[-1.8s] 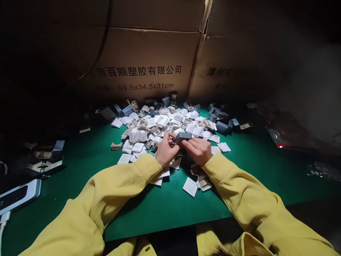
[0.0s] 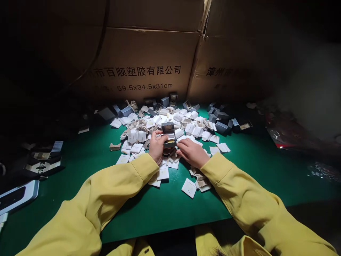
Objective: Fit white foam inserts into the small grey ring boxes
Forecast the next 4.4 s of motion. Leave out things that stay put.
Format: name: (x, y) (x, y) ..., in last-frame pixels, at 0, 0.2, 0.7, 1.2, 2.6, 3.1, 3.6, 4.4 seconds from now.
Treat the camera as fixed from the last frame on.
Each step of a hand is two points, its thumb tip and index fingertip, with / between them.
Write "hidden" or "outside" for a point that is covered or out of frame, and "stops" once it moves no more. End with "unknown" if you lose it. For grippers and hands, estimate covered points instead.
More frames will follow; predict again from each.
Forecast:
small grey hinged ring box: (169, 136) (169, 136) (170, 136) (170, 136) (172, 139) (173, 140) stops
white foam insert: hidden hidden hidden hidden hidden (190, 125) (189, 131) (187, 143)
left hand: (169, 136)/(161, 133) (168, 136)/(162, 133) (169, 136)/(162, 134) (169, 137)/(162, 133) (171, 139)/(165, 135) (171, 141)/(165, 135) (172, 141)/(165, 136) (174, 142)/(168, 135)
right hand: (177, 151)/(176, 146) (178, 150)/(175, 144) (183, 144)/(178, 143) (186, 139)/(180, 139) (192, 129)/(195, 128) (189, 128)/(191, 122) unknown

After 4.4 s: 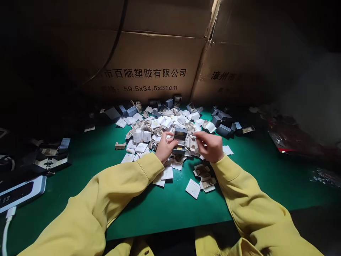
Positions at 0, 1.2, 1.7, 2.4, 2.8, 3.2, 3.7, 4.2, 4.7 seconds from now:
white foam insert: (192, 144) (187, 146) (189, 147) (190, 147) (191, 146) (187, 143) (183, 141) stops
right hand: (197, 137)/(191, 134) (184, 143)/(184, 142) (188, 144)/(186, 142) (183, 150)/(184, 151) (191, 141)/(187, 139) (190, 139)/(186, 134) (188, 141)/(184, 137) stops

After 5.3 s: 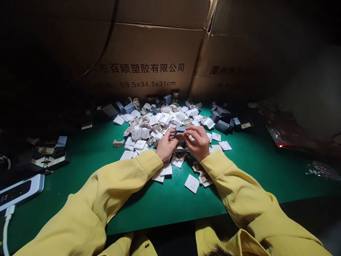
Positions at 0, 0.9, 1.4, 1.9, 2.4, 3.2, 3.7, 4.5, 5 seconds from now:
small grey hinged ring box: (180, 140) (175, 139) (176, 140) (179, 145) (182, 152) (178, 144) (179, 147) (180, 148) (181, 152)
white foam insert: (181, 138) (187, 141) (188, 143) (192, 141) stops
left hand: (178, 140)/(178, 133) (176, 134)/(176, 130) (176, 135)/(177, 131) (181, 141)/(183, 141) (185, 145)/(187, 144) (178, 139)/(180, 138) (181, 142)/(183, 142) (181, 143)/(186, 140) (183, 146)/(189, 144)
right hand: (186, 136)/(185, 135) (188, 137)/(188, 133) (189, 144)/(191, 138) (189, 134)/(188, 128) (189, 132)/(187, 125) (189, 135)/(189, 134) (189, 134)/(190, 133) (189, 134)/(185, 135) (189, 137)/(183, 136)

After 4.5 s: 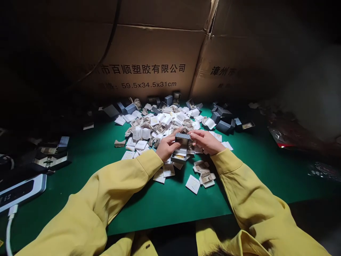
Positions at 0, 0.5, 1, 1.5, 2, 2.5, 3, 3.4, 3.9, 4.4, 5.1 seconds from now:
small grey hinged ring box: (181, 148) (182, 152) (177, 144) (176, 142) (174, 140) (173, 140) (175, 140) (173, 140) (171, 140) stops
white foam insert: (192, 142) (192, 142) (191, 141) (189, 136) (182, 136) (180, 138) (180, 138) (179, 140) (177, 140) (175, 140) (174, 140)
left hand: (182, 143)/(187, 141) (184, 147)/(190, 144) (179, 140)/(183, 134) unknown
right hand: (190, 134)/(186, 135) (190, 137)/(184, 136) (189, 137)/(186, 134) (189, 134)/(189, 126) (182, 143)/(181, 130) (179, 145)/(179, 134) (179, 144)/(179, 134) (180, 146)/(179, 135) (179, 147)/(178, 143) (179, 152)/(177, 143) (180, 148)/(176, 146)

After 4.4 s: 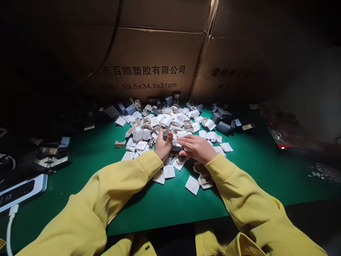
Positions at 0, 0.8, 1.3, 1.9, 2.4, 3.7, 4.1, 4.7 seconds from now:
white foam insert: (175, 141) (174, 141) (175, 141) (181, 144) (182, 144) (181, 144) (173, 141) (179, 144)

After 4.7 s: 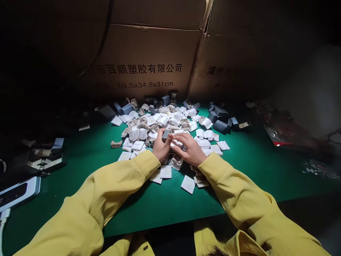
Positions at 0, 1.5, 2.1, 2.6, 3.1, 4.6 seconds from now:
white foam insert: (176, 143) hidden hidden hidden (170, 141) (169, 142)
right hand: (173, 148)/(171, 141) (174, 150)/(172, 151) (173, 148)/(173, 149) (170, 154)/(170, 147) stops

